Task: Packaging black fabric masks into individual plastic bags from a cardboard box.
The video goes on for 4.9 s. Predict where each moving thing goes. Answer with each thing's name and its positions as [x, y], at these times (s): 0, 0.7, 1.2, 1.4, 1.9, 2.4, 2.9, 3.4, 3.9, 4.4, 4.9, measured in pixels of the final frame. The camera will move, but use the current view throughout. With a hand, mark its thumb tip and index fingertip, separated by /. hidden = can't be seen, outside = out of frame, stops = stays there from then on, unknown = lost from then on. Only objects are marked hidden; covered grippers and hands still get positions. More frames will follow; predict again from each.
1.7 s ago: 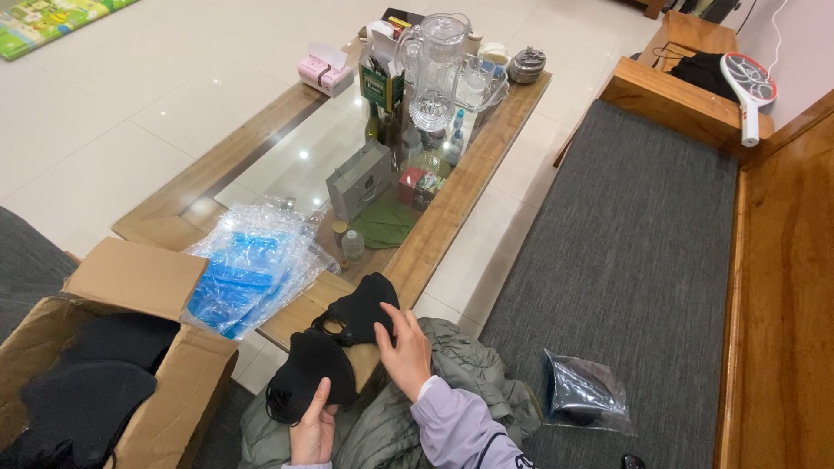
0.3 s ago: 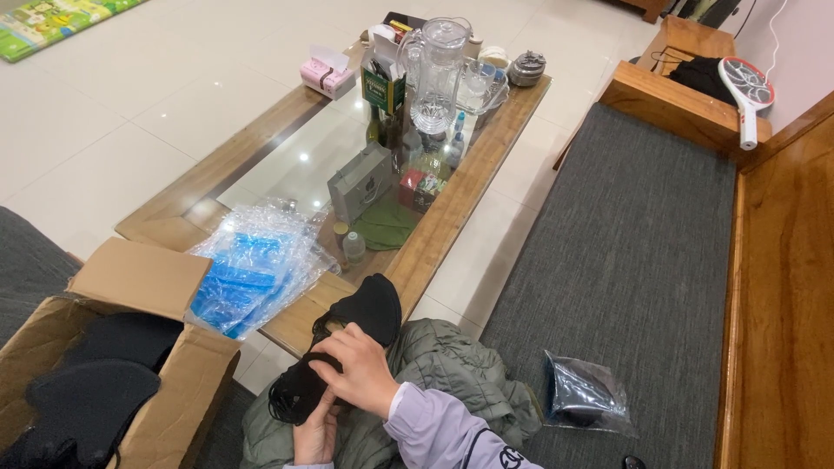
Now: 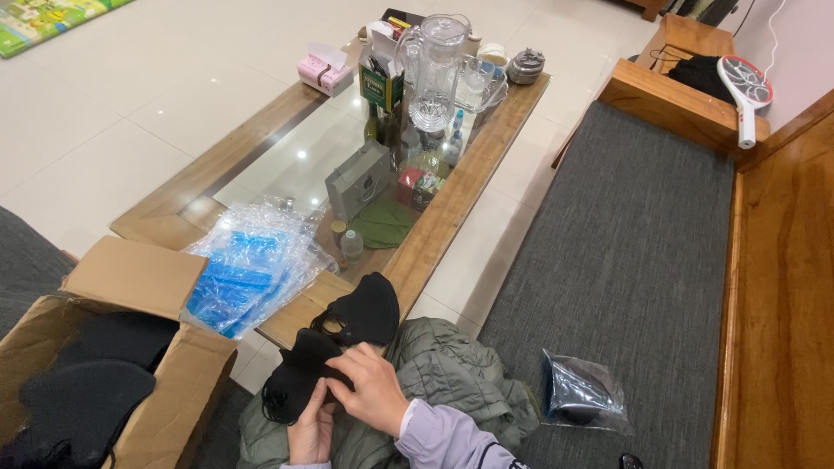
black fabric mask: [300, 374] [323, 338] [363, 309] [365, 308] [367, 306] [367, 306] [367, 306] [367, 306] [367, 306] [367, 306] hidden
black fabric mask: hidden hidden hidden hidden hidden hidden hidden [301, 383] [303, 371] [314, 364] [355, 308]
right hand: [330, 378]/[329, 365] [355, 335]/[357, 330] [382, 318]/[388, 310] [381, 321]/[389, 299] [378, 324]/[381, 302] [378, 323]/[381, 301] [312, 350]/[311, 322] [309, 358]/[315, 353] [336, 377]/[333, 370] [346, 349]/[342, 344] [383, 316]/[386, 310]

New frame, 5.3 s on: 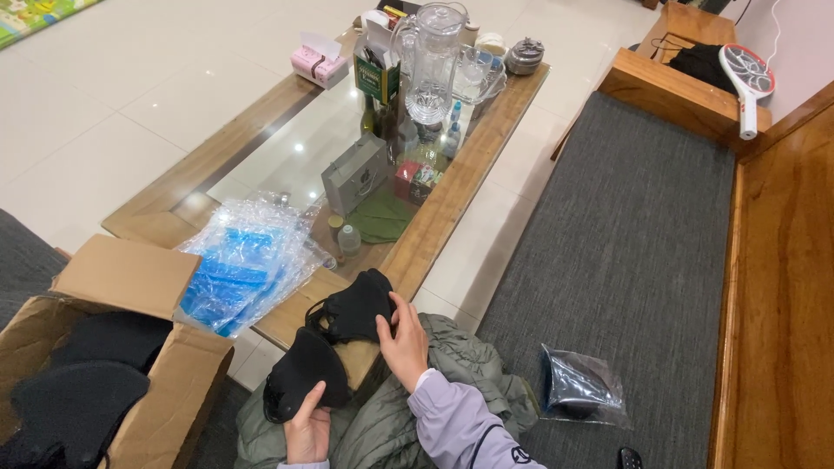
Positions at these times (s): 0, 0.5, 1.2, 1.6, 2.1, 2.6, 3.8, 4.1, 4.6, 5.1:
black fabric mask: hidden hidden hidden hidden [298, 379] [296, 372] [351, 307] [357, 307] stops
right hand: [380, 317]/[387, 295] [372, 323]/[378, 297] [371, 323]/[378, 296] [326, 346]/[324, 323] [313, 355]/[306, 336] [326, 375]/[326, 371] [380, 314]/[384, 311] [381, 318]/[387, 300] stops

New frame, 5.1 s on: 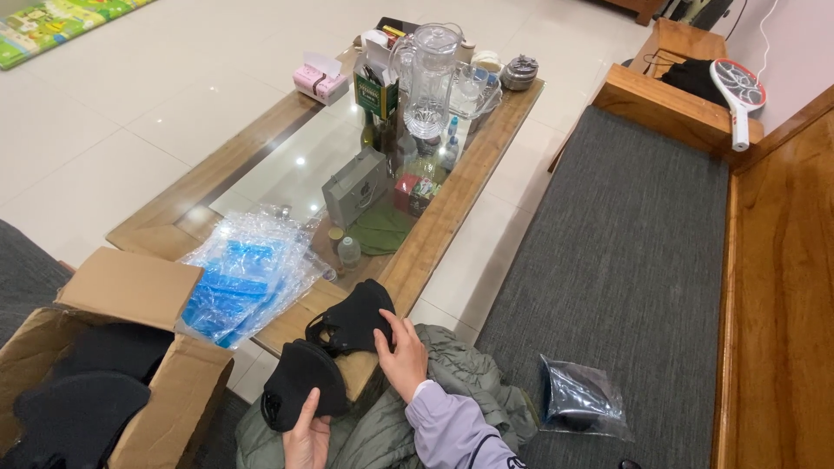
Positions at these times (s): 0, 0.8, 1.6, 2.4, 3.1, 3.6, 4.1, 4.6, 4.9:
black fabric mask: hidden hidden [303, 392] [304, 378] [349, 316] [353, 317] stops
left hand: [318, 391]/[294, 377] [319, 391]/[296, 376] [332, 396]/[315, 374] [325, 393]/[305, 373] [318, 394]/[298, 377] stops
right hand: [378, 330]/[379, 311] [377, 329]/[380, 309] [318, 368]/[317, 360] [333, 374]/[327, 370] [379, 325]/[386, 316] [378, 328]/[380, 312] stops

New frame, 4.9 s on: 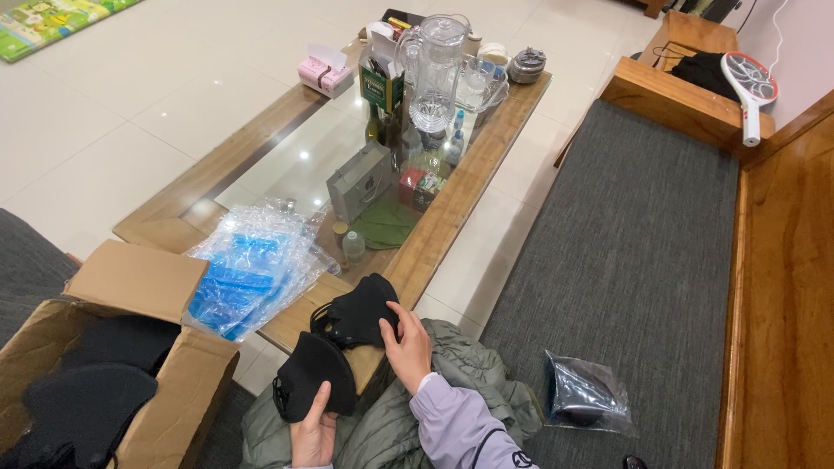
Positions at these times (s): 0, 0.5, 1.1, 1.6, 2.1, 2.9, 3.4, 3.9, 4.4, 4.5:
black fabric mask: hidden hidden [310, 385] [309, 376] [310, 371] [359, 309] stops
left hand: [327, 385]/[301, 369] [333, 388]/[310, 366] [338, 390]/[320, 368] [327, 383]/[314, 369] [333, 388]/[315, 367] [328, 386]/[307, 369] [334, 381]/[314, 365] [342, 387]/[324, 366] stops
right hand: [384, 320]/[387, 304] [337, 346]/[336, 326] [324, 361]/[329, 354] [336, 381]/[337, 374] [341, 367]/[333, 366] [384, 321]/[392, 305] [379, 327]/[379, 300] [377, 331]/[376, 304] stops

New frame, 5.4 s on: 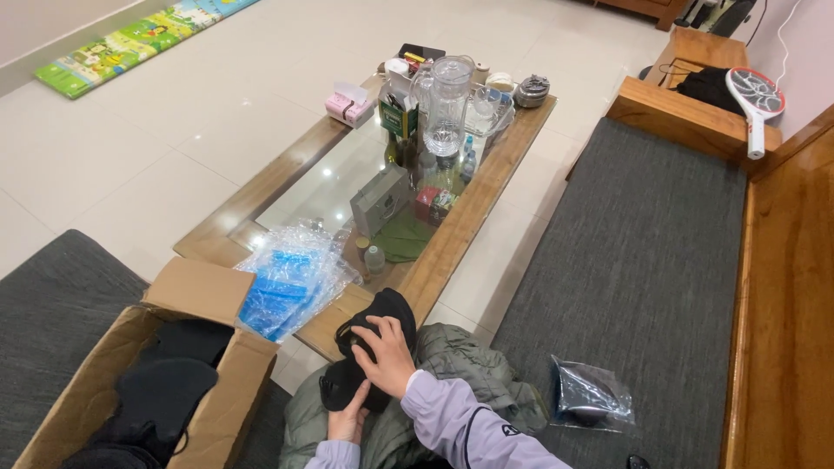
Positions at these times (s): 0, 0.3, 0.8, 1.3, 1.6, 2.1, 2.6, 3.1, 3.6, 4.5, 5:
black fabric mask: hidden hidden hidden [340, 375] [339, 375] [344, 380] [375, 321] stops
left hand: [368, 382]/[358, 370] [368, 382]/[356, 367] [369, 383]/[356, 367] [368, 381]/[357, 368] [359, 379]/[348, 367] [368, 394]/[358, 377] [356, 395]/[352, 385] [349, 385]/[358, 377] [362, 388]/[367, 383] [364, 394]/[363, 391] [365, 391]/[359, 386]
right hand: [356, 347]/[354, 328] [356, 350]/[355, 342] [364, 351]/[359, 341] [358, 354]/[358, 345] [363, 379]/[364, 368] [367, 375]/[359, 373] [398, 328]/[403, 318] [394, 329]/[399, 305] [394, 332]/[398, 309] [394, 331]/[397, 307] [355, 362]/[356, 339]

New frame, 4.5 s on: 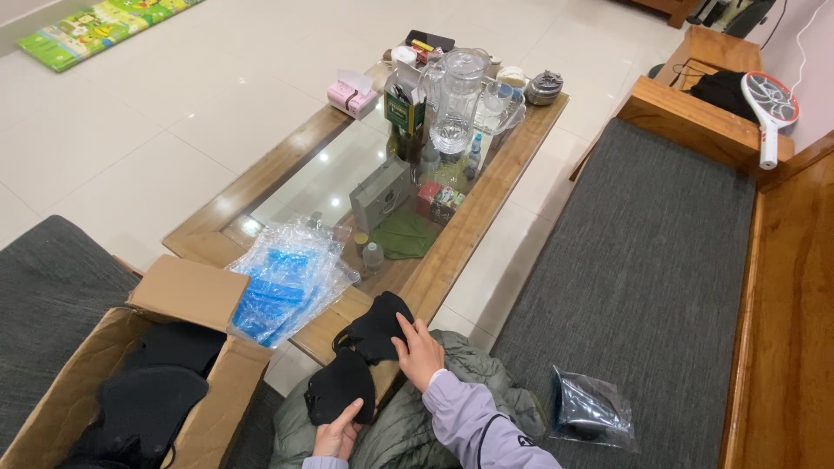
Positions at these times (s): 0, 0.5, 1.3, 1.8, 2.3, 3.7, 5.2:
stack of black fabric masks: [339, 388] [334, 389] [326, 391] [325, 392] [324, 387] [331, 385] [320, 387]
black fabric mask: hidden [336, 384] [329, 383] [333, 377] [377, 329] stops
left hand: [361, 399]/[360, 396] [362, 397]/[356, 390] [349, 389]/[350, 386] [352, 397]/[353, 385] [341, 394]/[355, 384] [351, 392]/[362, 390] [348, 393]/[351, 386]
right hand: [394, 336]/[398, 311] [354, 371]/[356, 346] [348, 384]/[349, 382] [359, 382]/[353, 378] [397, 342]/[403, 331] [395, 346]/[397, 320] [355, 397]/[351, 386]

